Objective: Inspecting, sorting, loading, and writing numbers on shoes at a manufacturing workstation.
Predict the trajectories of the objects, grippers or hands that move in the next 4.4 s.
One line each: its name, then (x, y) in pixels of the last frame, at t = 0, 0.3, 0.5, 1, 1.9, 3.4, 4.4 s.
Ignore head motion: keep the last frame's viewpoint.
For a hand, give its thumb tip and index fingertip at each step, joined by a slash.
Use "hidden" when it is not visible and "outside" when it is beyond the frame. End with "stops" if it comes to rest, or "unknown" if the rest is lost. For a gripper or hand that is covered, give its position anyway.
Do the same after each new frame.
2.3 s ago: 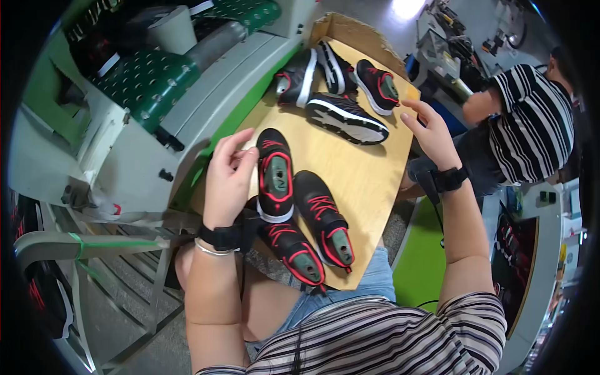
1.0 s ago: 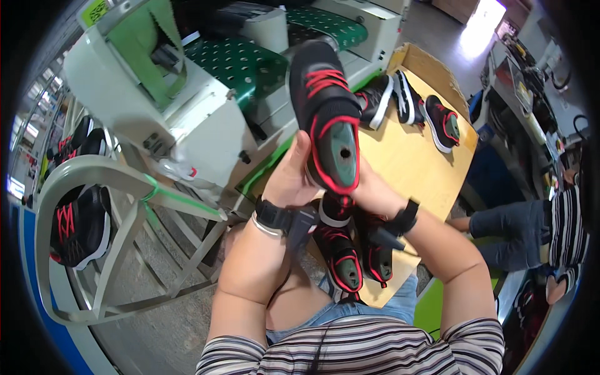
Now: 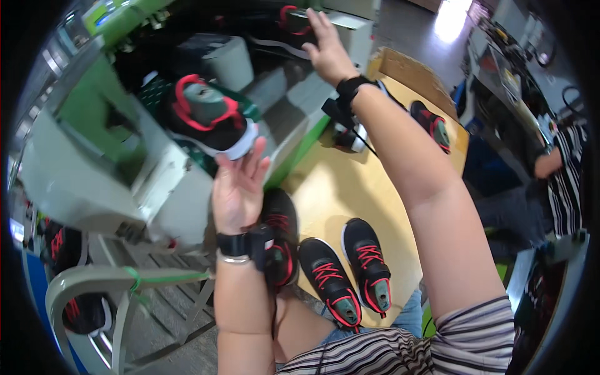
black sneaker with red trim: (286, 30) (302, 30) (302, 30) hidden hidden hidden hidden
black sneaker with red trim: (431, 126) (429, 124) (427, 148) (415, 217) (255, 125) (167, 72) (167, 72)
black sneaker with red trim: hidden hidden hidden (435, 181) (435, 181) (394, 202) (361, 258)
left hand: (212, 156)/(237, 131) (248, 156)/(270, 135) (259, 162)/(275, 143) (330, 210)/(344, 178) (269, 175)/(301, 154) (226, 172)/(258, 137) (217, 172)/(246, 139)
right hand: (301, 42)/(311, 11) (428, 120)/(446, 111) (429, 160)/(439, 155) (429, 234)/(418, 222) (367, 302)/(392, 253) (396, 203)/(390, 190) (395, 266)/(395, 246)

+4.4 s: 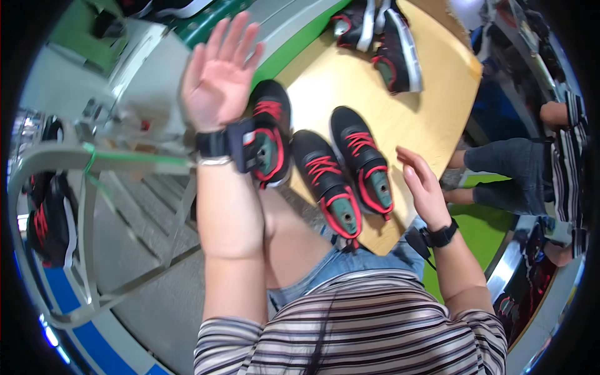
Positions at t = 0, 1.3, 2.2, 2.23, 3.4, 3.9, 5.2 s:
black sneaker with red trim: (361, 159) (361, 159) outside outside hidden hidden hidden
black sneaker with red trim: (397, 54) (430, 90) (200, 2) (198, 2) outside stops
black sneaker with red trim: hidden hidden hidden hidden (396, 48) (419, 74) (359, 149)
left hand: (196, 45)/(230, 20) (293, 54)/(317, 49) (210, 39)/(231, 16) (212, 39)/(231, 15) (273, 55)/(278, 40) (282, 55)/(289, 42) (286, 55)/(294, 47)
right hand: (400, 171)/(399, 150) (434, 92)/(434, 87) outside outside (370, 86)/(390, 55) (415, 107)/(433, 92) (362, 54)/(351, 37)

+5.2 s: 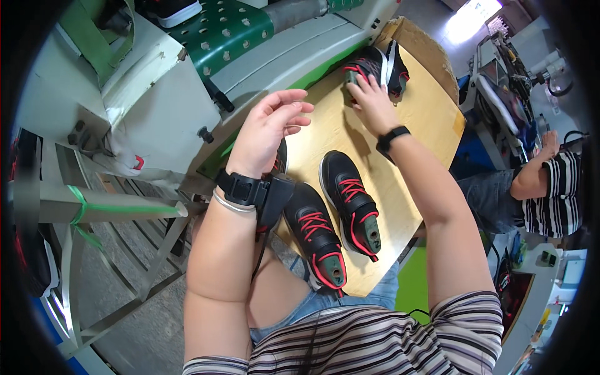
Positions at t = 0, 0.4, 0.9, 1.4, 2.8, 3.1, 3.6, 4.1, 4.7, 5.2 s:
black sneaker with red trim: (366, 67) (383, 184) (383, 187) (379, 198) stops
black sneaker with red trim: (397, 69) (397, 69) (397, 69) (397, 69) (397, 69) (368, 57) (352, 105) (222, 38) (219, 31) (192, 6)
black sneaker with red trim: (350, 202) (350, 202) (350, 202) (350, 202) (350, 202) (350, 202) (350, 202) (350, 202) (346, 205) (383, 49)
black sneaker with red trim: hidden (413, 99) (413, 99) (413, 99) (413, 99) (413, 99) (413, 99) (404, 191) (414, 199) (414, 199)
left hand: (297, 104)/(304, 95) (297, 108)/(302, 97) (298, 114)/(301, 106) (306, 122)/(310, 114) (309, 123)/(313, 115) (323, 128)/(327, 124) (289, 102)/(336, 103) (178, 65)/(232, 29) (191, 61)/(243, 37) (206, 82)/(252, 57)
right hand: (358, 104)/(351, 86) (396, 234)/(411, 214) (376, 228)/(399, 194) (391, 130)/(402, 104) (399, 77)/(400, 83) (374, 54)/(374, 69) (426, 111)/(405, 76) (405, 223)/(431, 196) (345, 246)/(370, 208) (441, 59)/(448, 23)

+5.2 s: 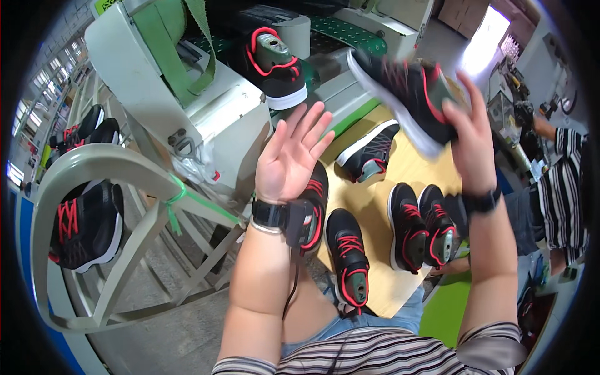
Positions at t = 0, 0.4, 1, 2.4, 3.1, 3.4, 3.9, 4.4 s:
black sneaker with red trim: (348, 258) (348, 258) (348, 258) (412, 167) (362, 36) (362, 36) hidden hidden
black sneaker with red trim: (408, 98) (346, 25) hidden hidden hidden hidden hidden hidden
black sneaker with red trim: (438, 225) (438, 225) (438, 225) (303, 81) (292, 68) (296, 57) stops
black sneaker with red trim: hidden hidden (412, 121) (412, 121) (412, 121) (417, 120) (436, 158) (449, 225)
left hand: (276, 121)/(310, 104) (304, 121)/(325, 108) (316, 125)/(335, 116) (313, 117)/(324, 100) (301, 116)/(315, 97) (314, 123)/(325, 106) (340, 138)/(342, 121) (341, 143)/(348, 127)
right hand: (449, 103)/(455, 71) (361, 46)/(348, 26) (452, 240)/(466, 221) (442, 187)/(447, 155) (395, 50)/(401, 43) (397, 138)/(409, 113) (433, 170)/(454, 152) (446, 244)/(467, 220)

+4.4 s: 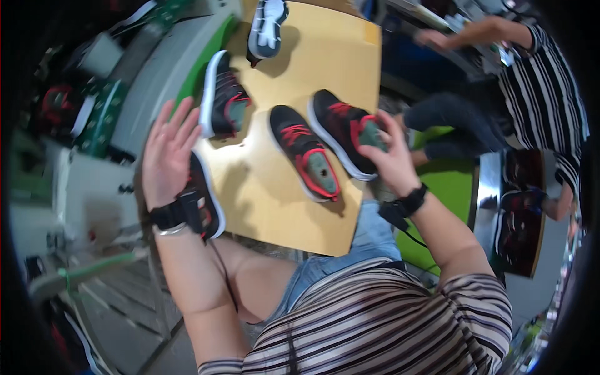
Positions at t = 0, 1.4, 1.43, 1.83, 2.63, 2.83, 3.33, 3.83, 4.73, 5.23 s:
black sneaker with red trim: (203, 195) (103, 110) (103, 109) (97, 101) (66, 104) stops
black sneaker with red trim: (304, 152) (304, 152) (304, 152) (304, 152) (302, 152) (302, 153) (280, 173) (288, 161) stops
black sneaker with red trim: (223, 96) (223, 96) (223, 96) (223, 96) (220, 102) (221, 157) (242, 190) (243, 195) stops
black sneaker with red trim: (347, 131) (211, 70) (207, 45) outside hidden hidden hidden hidden hidden hidden
black sneaker with red trim: (267, 28) (267, 28) (267, 28) (267, 28) (267, 28) (267, 28) (267, 28) (267, 28) (237, 51) (345, 147)
black sneaker with red trim: hidden hidden hidden hidden (302, 62) (302, 62) (302, 62) (302, 57) (326, 73) (366, 98)
left hand: (163, 127)/(175, 100) (102, 138)/(134, 94) (102, 140)/(135, 96) (120, 124)/(136, 95) (225, 118)/(196, 112) (208, 170)/(220, 165) (282, 212)/(222, 191) (237, 207)/(214, 185) (246, 80)/(220, 50) (355, 151)/(317, 148)
right hand: (362, 149)/(378, 113) (291, 50)/(277, 24) (293, 20)/outside outside (309, 182)/(317, 138) (309, 182)/(316, 139) (298, 210)/(295, 152) (282, 63)/(294, 42) (306, 81)/(324, 55) (370, 117)/(368, 88)

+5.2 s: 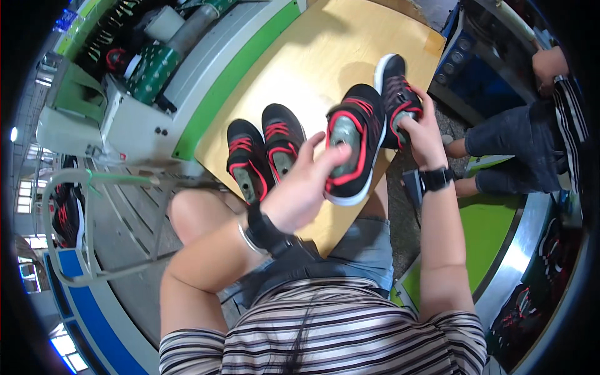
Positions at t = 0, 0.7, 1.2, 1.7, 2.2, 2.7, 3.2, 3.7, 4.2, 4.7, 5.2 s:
black sneaker with red trim: (354, 142) (322, 134) stops
black sneaker with red trim: (397, 97) (359, 123) (359, 121) (354, 125) stops
gray marker pen with blue and red label: hidden hidden hidden (265, 164) (324, 224) (329, 225) (332, 221) (341, 204) (334, 180) (331, 183) (333, 191)
black marker cap: hidden hidden hidden (225, 190) (294, 237) (298, 240) (301, 236) (301, 226) (301, 216) stops
left hand: (339, 144)/(325, 136) (315, 161)/(304, 122) (179, 115)/(180, 108) (215, 199)/(216, 189) (290, 241)/(297, 242) (292, 237)/(301, 253) (294, 236)/(303, 249) (298, 237)/(306, 242) (302, 223)/(306, 218) stops
right hand: (401, 120)/(408, 88) (368, 142)/(373, 106) (363, 139)/(374, 106) (302, 232)/(309, 171) (296, 228)/(296, 229) (302, 227)/(302, 230) (308, 219)/(309, 224) (323, 194)/(326, 207) (309, 172)/(311, 170) (304, 176)/(308, 173) (302, 181)/(309, 182)

